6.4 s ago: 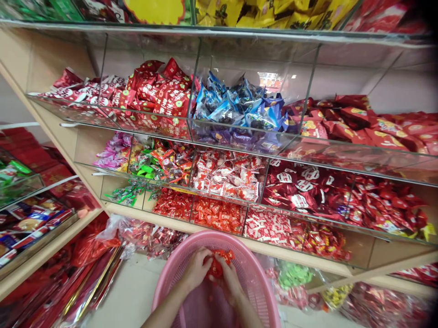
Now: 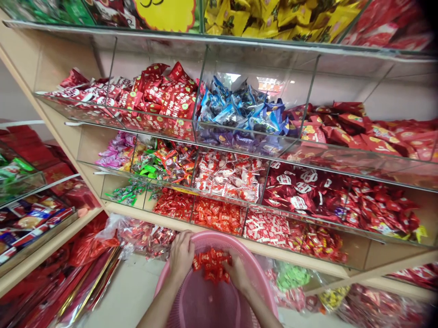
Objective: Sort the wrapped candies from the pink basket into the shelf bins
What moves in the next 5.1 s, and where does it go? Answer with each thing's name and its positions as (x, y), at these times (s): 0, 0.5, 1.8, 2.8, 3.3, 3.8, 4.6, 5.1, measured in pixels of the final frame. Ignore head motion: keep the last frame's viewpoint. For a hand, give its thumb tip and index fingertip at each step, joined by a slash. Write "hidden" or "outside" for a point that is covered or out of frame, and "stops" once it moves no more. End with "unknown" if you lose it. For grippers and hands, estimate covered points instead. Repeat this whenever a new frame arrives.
pink plastic basket: (215, 292) (212, 284) (212, 284) (212, 281) (210, 280) (211, 281) (216, 290) (216, 290)
handful of red wrapped candies: (225, 265) (228, 216) (221, 214) (220, 212) hidden hidden hidden hidden
left hand: (191, 242)/(195, 234) (191, 241)/(195, 235) (191, 242)/(195, 237) (191, 242)/(195, 236) (191, 242)/(196, 236) (192, 242)/(196, 236) (209, 252)/(212, 252) (208, 251)/(206, 259)
right hand: (227, 261)/(223, 251) (217, 223)/(220, 213) (212, 221)/(217, 211) (214, 215)/(220, 212) (216, 216)/(218, 212) (224, 202)/(224, 202) (216, 243)/(218, 251) (219, 243)/(218, 251)

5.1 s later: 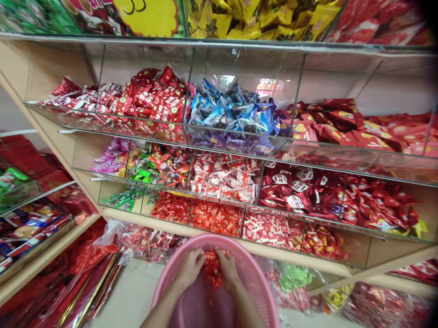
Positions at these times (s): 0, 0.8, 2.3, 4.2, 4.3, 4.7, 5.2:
pink plastic basket: (215, 294) (215, 294) (214, 294) (208, 283) stops
handful of red wrapped candies: (211, 262) (214, 263) hidden (219, 220) (219, 221) (223, 217) hidden
left hand: (206, 255)/(205, 263) (201, 255)/(201, 259) (190, 244)/(190, 230) (190, 246)/(195, 236) stops

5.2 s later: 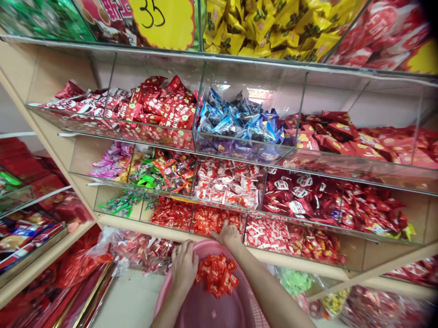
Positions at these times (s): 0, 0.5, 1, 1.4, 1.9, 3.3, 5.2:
pink plastic basket: (214, 296) (215, 298) (215, 299) (215, 297) (215, 295) (219, 309) (219, 309)
left hand: (193, 254)/(196, 243) (193, 253)/(197, 243) (194, 254)/(197, 243) (193, 253)/(196, 243) (193, 254)/(197, 243) (223, 270)/(217, 282) (210, 259)/(211, 258)
right hand: (210, 231)/(226, 221) (209, 232)/(225, 223) (218, 235)/(225, 223) (223, 227)/(223, 222) unknown

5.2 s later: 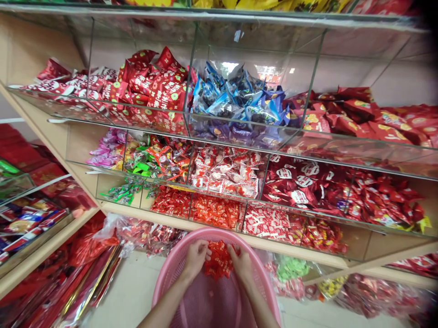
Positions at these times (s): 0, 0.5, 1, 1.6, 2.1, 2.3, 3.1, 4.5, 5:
pink plastic basket: (216, 292) (215, 292) (216, 293) (216, 286) (210, 275) stops
handful of red wrapped candies: (218, 258) (230, 258) (210, 259) (209, 252) (206, 207) (204, 208) hidden hidden hidden
left hand: (208, 245)/(209, 245) (189, 236)/(190, 226) stops
right hand: (230, 245)/(233, 254) (237, 248)/(232, 245) (208, 253)/(204, 244) (204, 247)/(198, 241) (200, 223)/(197, 198) (202, 222)/(195, 200) (203, 210)/(194, 203) (205, 222)/(200, 202) (214, 206)/(211, 197)

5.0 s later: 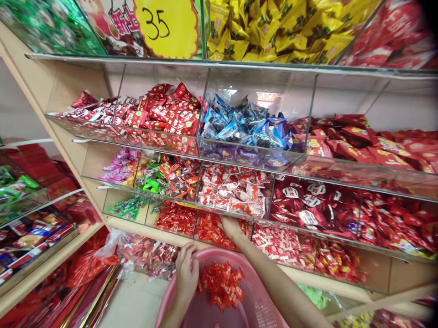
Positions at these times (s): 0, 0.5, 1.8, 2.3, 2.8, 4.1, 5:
pink plastic basket: (219, 302) (220, 303) (224, 318) stops
left hand: (194, 257)/(198, 248) (195, 256)/(199, 248) (200, 262)/(207, 253) stops
right hand: (220, 224)/(217, 214) (225, 215)/(222, 214) (228, 267)/(224, 275) (235, 271)/(232, 276) (229, 284)/(226, 281) unknown

